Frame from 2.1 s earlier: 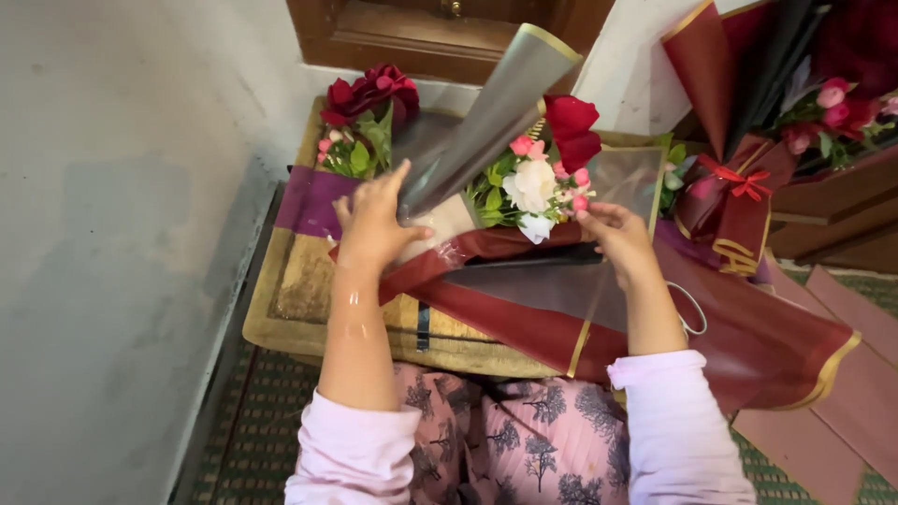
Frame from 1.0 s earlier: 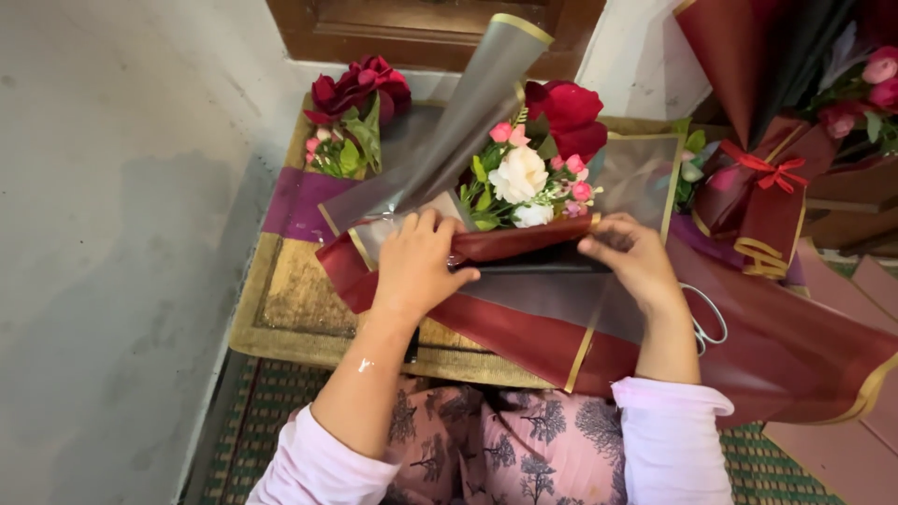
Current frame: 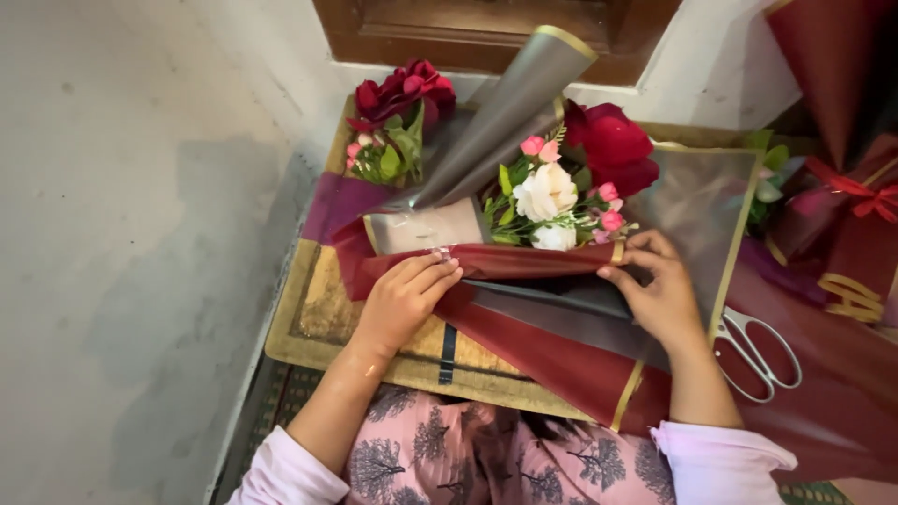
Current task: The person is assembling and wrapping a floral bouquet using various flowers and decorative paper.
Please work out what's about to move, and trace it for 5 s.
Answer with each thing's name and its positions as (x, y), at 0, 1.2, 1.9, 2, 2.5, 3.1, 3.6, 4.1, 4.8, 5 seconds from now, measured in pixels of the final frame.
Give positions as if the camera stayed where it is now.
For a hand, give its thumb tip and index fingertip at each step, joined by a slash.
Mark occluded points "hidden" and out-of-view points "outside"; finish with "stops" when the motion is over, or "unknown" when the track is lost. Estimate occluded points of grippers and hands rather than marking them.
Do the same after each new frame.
left hand: (450, 282)/(461, 268) (463, 270)/(461, 263) (467, 278)/(450, 257) (467, 274)/(451, 257) (465, 277)/(448, 257) (466, 272)/(444, 258) (460, 261)/(439, 265) (478, 288)/(474, 259) (468, 265)/(472, 233) (460, 275)/(465, 240)
right hand: (599, 272)/(611, 267) (605, 266)/(614, 264) (598, 275)/(607, 273) (598, 276)/(606, 273) (602, 273)/(609, 266) (592, 284)/(602, 271) (585, 279)/(598, 276) (626, 297)/(631, 312) (591, 289)/(595, 285) (589, 297)/(594, 292)

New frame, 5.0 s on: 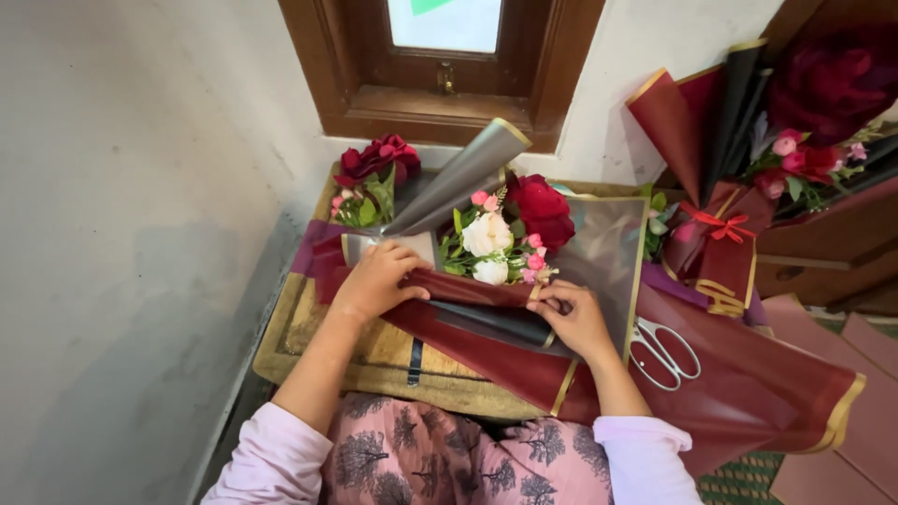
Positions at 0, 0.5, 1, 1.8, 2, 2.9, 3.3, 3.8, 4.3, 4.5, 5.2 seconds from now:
left hand: (425, 296)/(427, 267) (432, 301)/(433, 275) (434, 294)/(436, 274) (432, 287)/(426, 283) (433, 287)/(426, 287) (441, 303)/(439, 283) (440, 298)/(435, 293) (439, 298)/(431, 294) (426, 286)/(420, 266) (427, 286)/(423, 269) (398, 320)/(378, 221)
right hand: (530, 308)/(534, 304) (532, 309)/(536, 299) (542, 297)/(545, 291) (543, 287)/(546, 284) (544, 286)/(547, 284) (570, 282)/(571, 303) (554, 305)/(562, 313) (597, 271)/(590, 286) (563, 294)/(569, 284) (561, 300)/(564, 293) (574, 286)/(570, 281)

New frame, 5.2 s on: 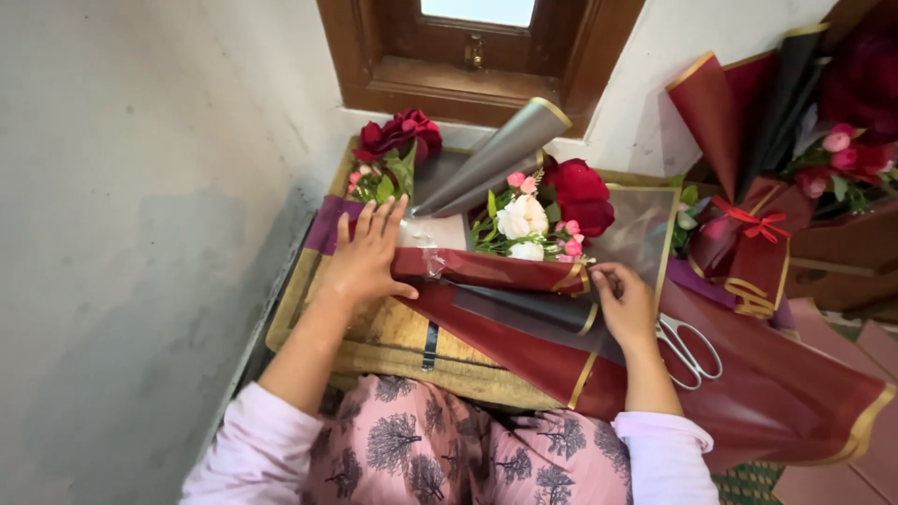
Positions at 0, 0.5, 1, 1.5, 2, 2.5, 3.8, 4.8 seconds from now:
left hand: (417, 302)/(402, 199) (439, 279)/(427, 226) (430, 241)/(426, 237) (415, 238)/(422, 229) (423, 237)/(422, 229) (428, 246)/(425, 244) (445, 296)/(424, 247) (453, 298)/(431, 245)
right hand: (597, 277)/(592, 272) (595, 279)/(589, 273) (597, 279)/(593, 274) (599, 279)/(595, 275) (597, 276)/(593, 271) (597, 273)/(594, 264) (638, 255)/(635, 257) (497, 278)/(495, 277)

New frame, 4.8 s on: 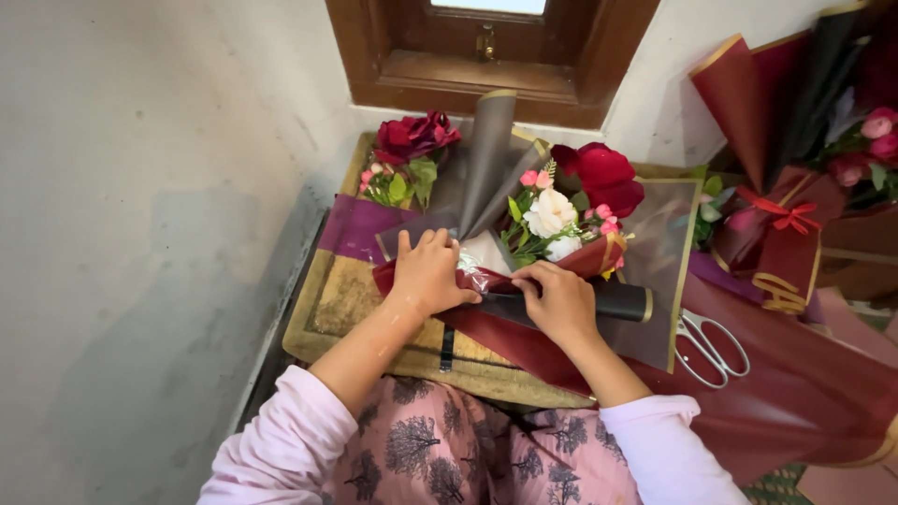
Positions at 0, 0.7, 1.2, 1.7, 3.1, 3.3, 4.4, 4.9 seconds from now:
bouquet of red, white and pink flowers in grey and maroon wrapping: (521, 227) (518, 230) (525, 228) (525, 230) (537, 230) (536, 229) (548, 216) (558, 127)
left hand: (474, 304)/(450, 250) (476, 294)/(449, 261) (479, 296)/(448, 265) (477, 296)/(451, 262) (490, 287)/(467, 245) (494, 301)/(464, 213) (471, 279)/(463, 201) (521, 237)/(453, 167)
right hand: (519, 284)/(517, 284) (501, 306)/(505, 298) (505, 289)/(504, 279) (512, 285)/(514, 288) (556, 282)/(558, 277) (532, 296)/(539, 272) (534, 293)/(535, 276) (525, 247)/(536, 240)

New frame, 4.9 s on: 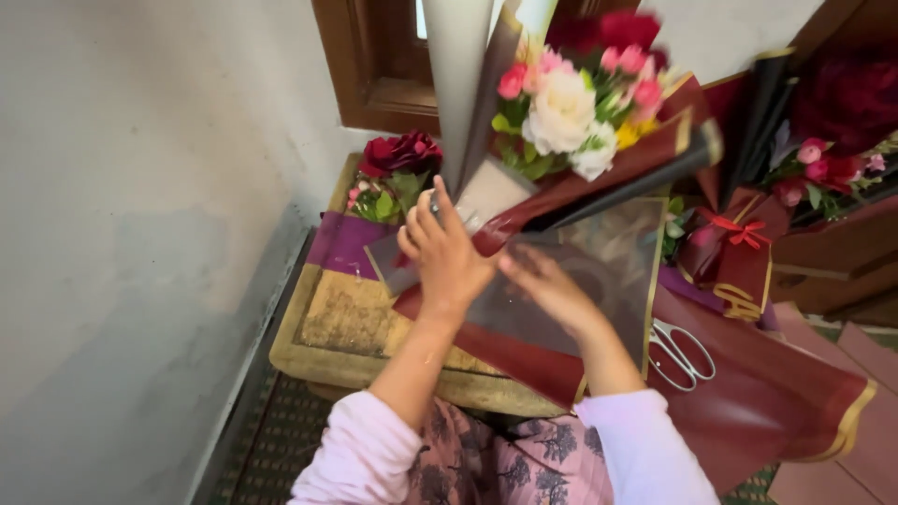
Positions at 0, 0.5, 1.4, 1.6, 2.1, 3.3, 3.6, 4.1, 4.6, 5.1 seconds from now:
bouquet of red, white and pink flowers in grey and maroon wrapping: (533, 147) (560, 168) (542, 183) (544, 180) (535, 200) (510, 185) (528, 192) (540, 197) stops
left hand: (501, 249)/(438, 182) (531, 257)/(501, 215) (503, 249)/(483, 232) (503, 248)/(488, 229) (494, 257)/(477, 226) (488, 248)/(464, 231) (490, 256)/(463, 228) (492, 269)/(469, 223) stops
right hand: (506, 256)/(514, 252) (546, 246)/(575, 224) (620, 282)/(636, 275) (672, 93)/(678, 37) (581, 74)/(562, 26) (567, 249)/(567, 231) (597, 232)/(608, 223) (611, 230)/(634, 210) (614, 228)/(623, 229) (614, 217)/(656, 197)

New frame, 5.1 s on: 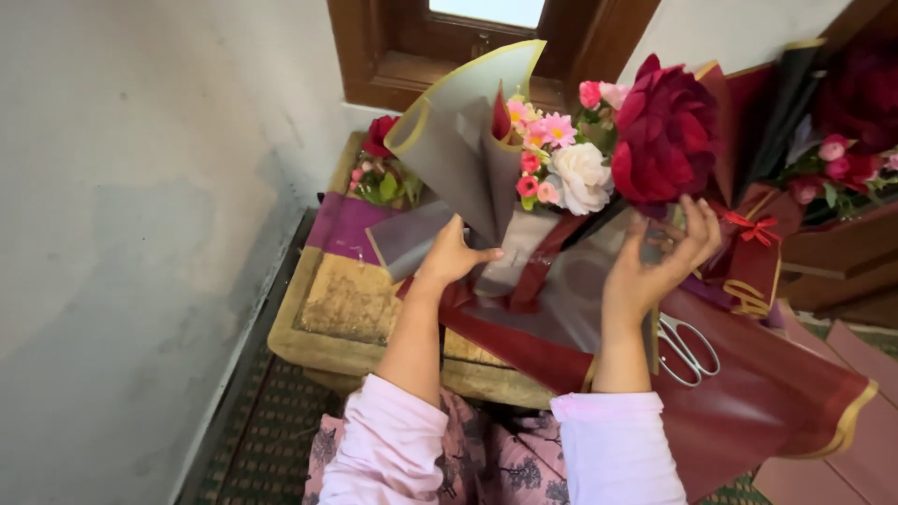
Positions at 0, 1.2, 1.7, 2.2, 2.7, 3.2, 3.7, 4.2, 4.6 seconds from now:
bouquet of red, white and pink flowers in grey and maroon wrapping: (556, 189) (546, 183) (541, 188) (552, 189) (548, 183) (549, 183) (548, 195) (542, 198) (533, 192)
right hand: (638, 212)/(688, 193) (645, 214)/(678, 194) (558, 256)/(566, 235) (644, 216)/(723, 201) (567, 207)/(568, 188) (574, 213)/(552, 175) (613, 212)/(631, 185) (593, 173)/(642, 102) (614, 179)/(610, 173)

